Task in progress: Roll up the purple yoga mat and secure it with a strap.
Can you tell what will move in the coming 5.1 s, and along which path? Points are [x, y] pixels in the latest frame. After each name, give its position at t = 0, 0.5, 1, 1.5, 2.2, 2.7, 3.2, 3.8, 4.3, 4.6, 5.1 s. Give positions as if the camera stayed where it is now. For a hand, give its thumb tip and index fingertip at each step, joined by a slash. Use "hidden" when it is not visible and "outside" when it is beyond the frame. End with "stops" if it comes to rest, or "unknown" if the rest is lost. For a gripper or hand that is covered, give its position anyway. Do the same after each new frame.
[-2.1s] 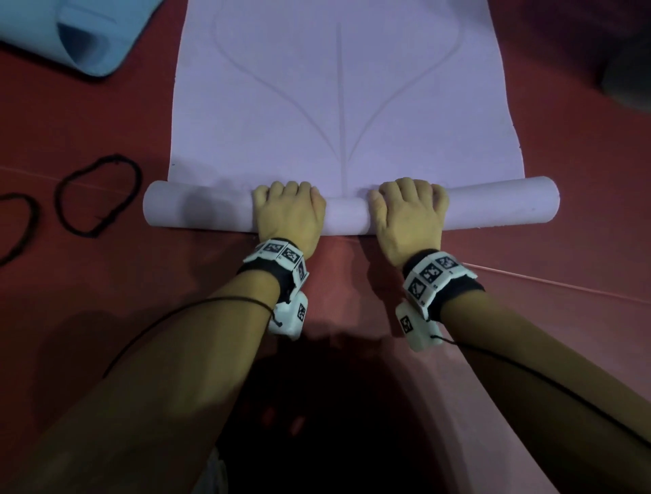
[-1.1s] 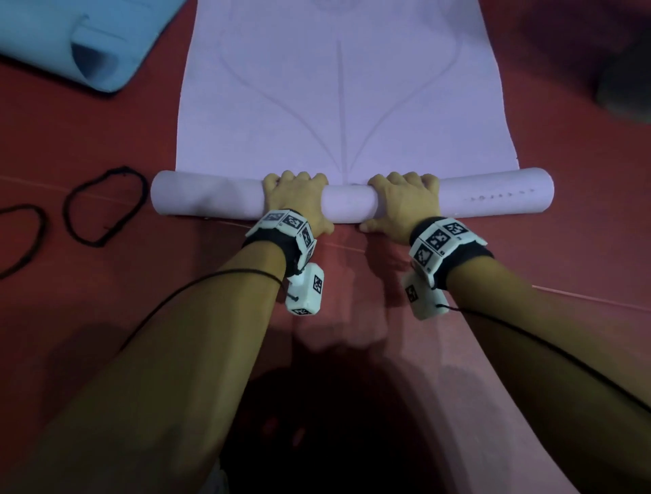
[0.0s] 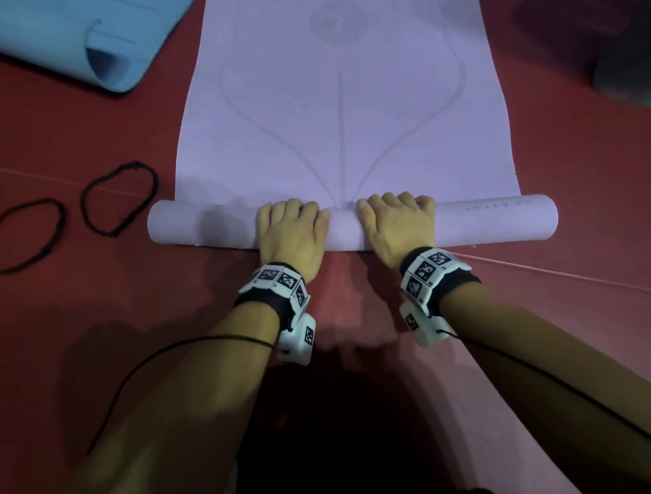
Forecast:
purple yoga mat: [346, 148] [345, 135] [344, 128] [344, 116] [351, 146] [352, 150] [353, 138] [352, 119] [351, 115] [352, 109] [350, 152]
left hand: [324, 214]/[315, 220] [317, 191]/[309, 205] [315, 163]/[306, 184] [324, 222]/[323, 164] [318, 273]/[325, 241] [328, 215]/[325, 221] [324, 190]/[310, 215] [323, 172]/[315, 192] [327, 217]/[330, 159] [329, 211]/[330, 164] [316, 280]/[323, 234]
right hand: [364, 206]/[372, 216] [368, 199]/[373, 200] [365, 187]/[368, 178] [363, 219]/[360, 171] [374, 277]/[368, 233] [371, 210]/[378, 228] [370, 207]/[378, 209] [377, 194]/[380, 183] [355, 215]/[374, 161] [376, 204]/[371, 166] [361, 278]/[367, 229]

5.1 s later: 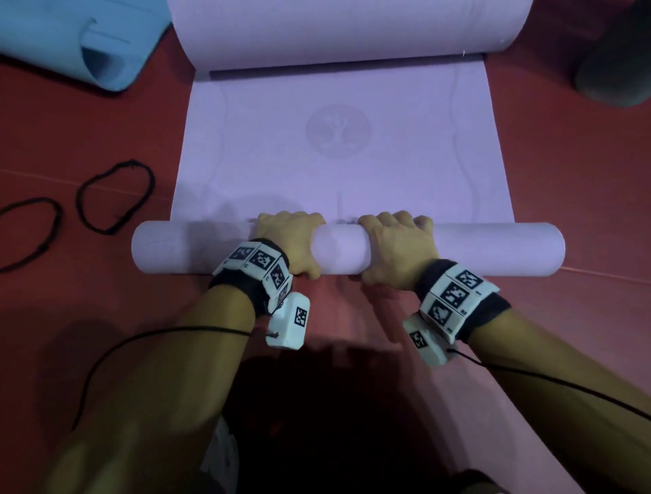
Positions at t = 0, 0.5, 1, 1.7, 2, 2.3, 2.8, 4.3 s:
purple yoga mat: [345, 151] [344, 152] [347, 137] [350, 110] [348, 108] [347, 116] [346, 155] [347, 135]
left hand: [313, 275]/[319, 231] [325, 215]/[315, 215] [321, 188]/[312, 201] [346, 194]/[328, 158] [325, 220]/[326, 161] [323, 229]/[325, 181] [329, 273]/[330, 232] [329, 169]/[321, 172]
right hand: [356, 273]/[362, 226] [359, 210]/[366, 227] [368, 186]/[374, 202] [368, 163]/[372, 173] [358, 225]/[359, 165] [361, 226]/[359, 187] [344, 260]/[358, 215] [355, 186]/[364, 171]

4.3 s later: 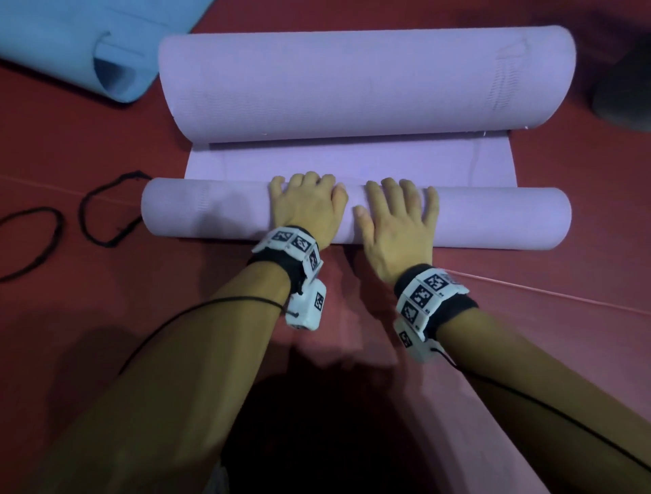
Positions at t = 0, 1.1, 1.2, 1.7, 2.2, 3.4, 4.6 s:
purple yoga mat: [358, 153] [359, 160] [362, 176] [364, 209] [361, 184] [353, 150] [346, 158]
left hand: [338, 188]/[330, 190] [330, 248]/[332, 192] [327, 267]/[330, 211] [353, 286]/[341, 243] [331, 214]/[322, 203] [331, 254]/[339, 193] [326, 195]/[318, 211]
right hand: [364, 206]/[374, 190] [369, 246]/[367, 197] [363, 266]/[365, 215] [367, 237]/[368, 240] [375, 220]/[378, 204] [385, 193]/[389, 199] [379, 216]/[384, 207]

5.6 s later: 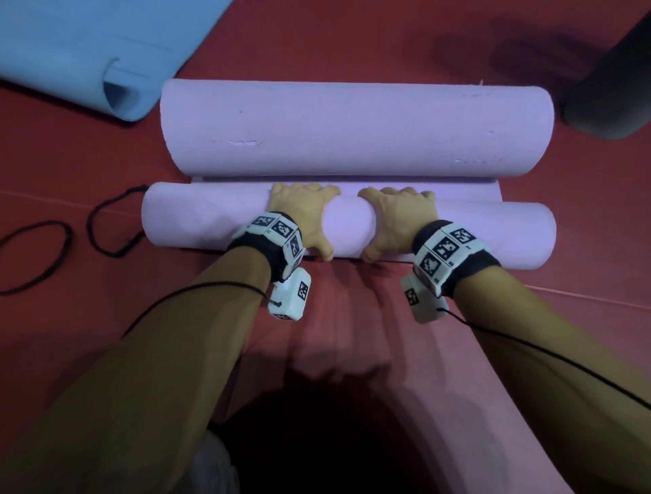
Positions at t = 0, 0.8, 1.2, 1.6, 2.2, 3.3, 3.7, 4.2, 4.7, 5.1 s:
purple yoga mat: [352, 180] [377, 197] [376, 204] [381, 176] [373, 223] [372, 199] [372, 187] [375, 185] [378, 235] [379, 218]
left hand: [333, 264]/[335, 202] [342, 227]/[336, 236] [344, 192]/[337, 209] [369, 257]/[352, 195] [353, 298]/[354, 238] [347, 208]/[340, 205] [356, 177]/[342, 166] [361, 255]/[357, 183] [362, 306]/[365, 235] [375, 242]/[357, 213]
right hand: [366, 263]/[363, 206] [394, 223]/[399, 198] [390, 218]/[393, 231] [390, 187]/[395, 173] [394, 221]/[397, 233] [387, 198]/[390, 185] [384, 197]/[387, 194] [373, 181]/[378, 188] [386, 237]/[385, 243] [381, 220]/[387, 194]

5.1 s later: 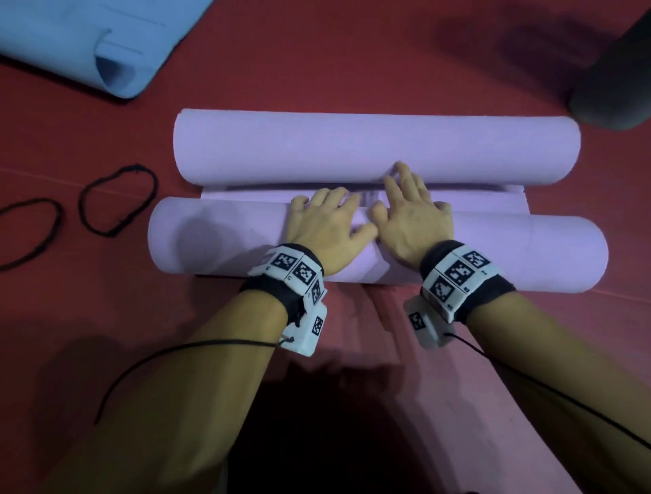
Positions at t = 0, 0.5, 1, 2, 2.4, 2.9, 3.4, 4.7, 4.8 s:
purple yoga mat: [376, 202] [373, 192] [376, 177] [374, 168] [372, 207] [371, 197] [373, 181] [365, 238] [365, 234]
left hand: [371, 225]/[354, 197] [351, 187]/[345, 176] [359, 165]/[345, 167] [363, 234]/[362, 162] [358, 267]/[360, 202] [349, 181]/[349, 174] [355, 166]/[350, 159] [377, 231]/[359, 195] [375, 210]/[357, 191]
right hand: [377, 204]/[385, 178] [388, 182]/[392, 177] [392, 177]/[395, 175] [375, 233]/[382, 165] [363, 241]/[379, 196] [387, 172]/[392, 167] [393, 157]/[397, 170] [376, 282]/[369, 207] [372, 271]/[372, 198]

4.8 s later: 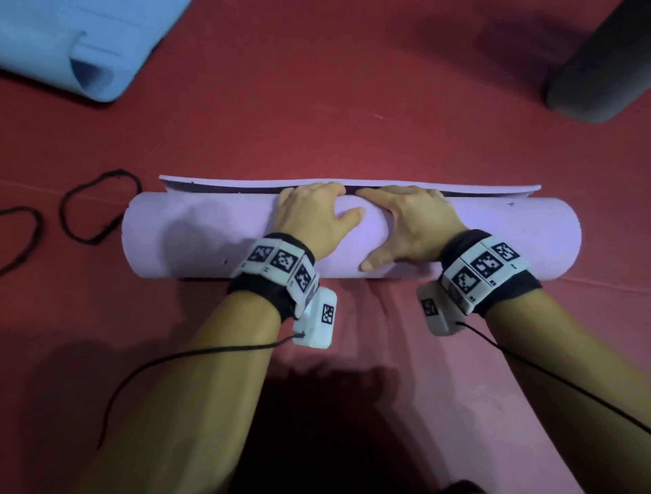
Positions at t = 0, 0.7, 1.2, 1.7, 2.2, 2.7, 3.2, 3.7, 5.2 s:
purple yoga mat: [352, 232] [352, 204] [353, 195] [309, 33] outside outside outside outside [327, 110]
black elastic loop strap: [100, 207] [100, 207] [100, 207] [100, 207] [100, 207] [100, 207] hidden hidden [136, 208]
left hand: [361, 208]/[343, 190] [333, 166]/[328, 165] [327, 200]/[319, 179] [356, 73]/[324, 99] outside unknown
right hand: [360, 269]/[358, 196] [367, 161]/[373, 169] [347, 235]/[346, 158] [359, 137]/[402, 32] outside unknown

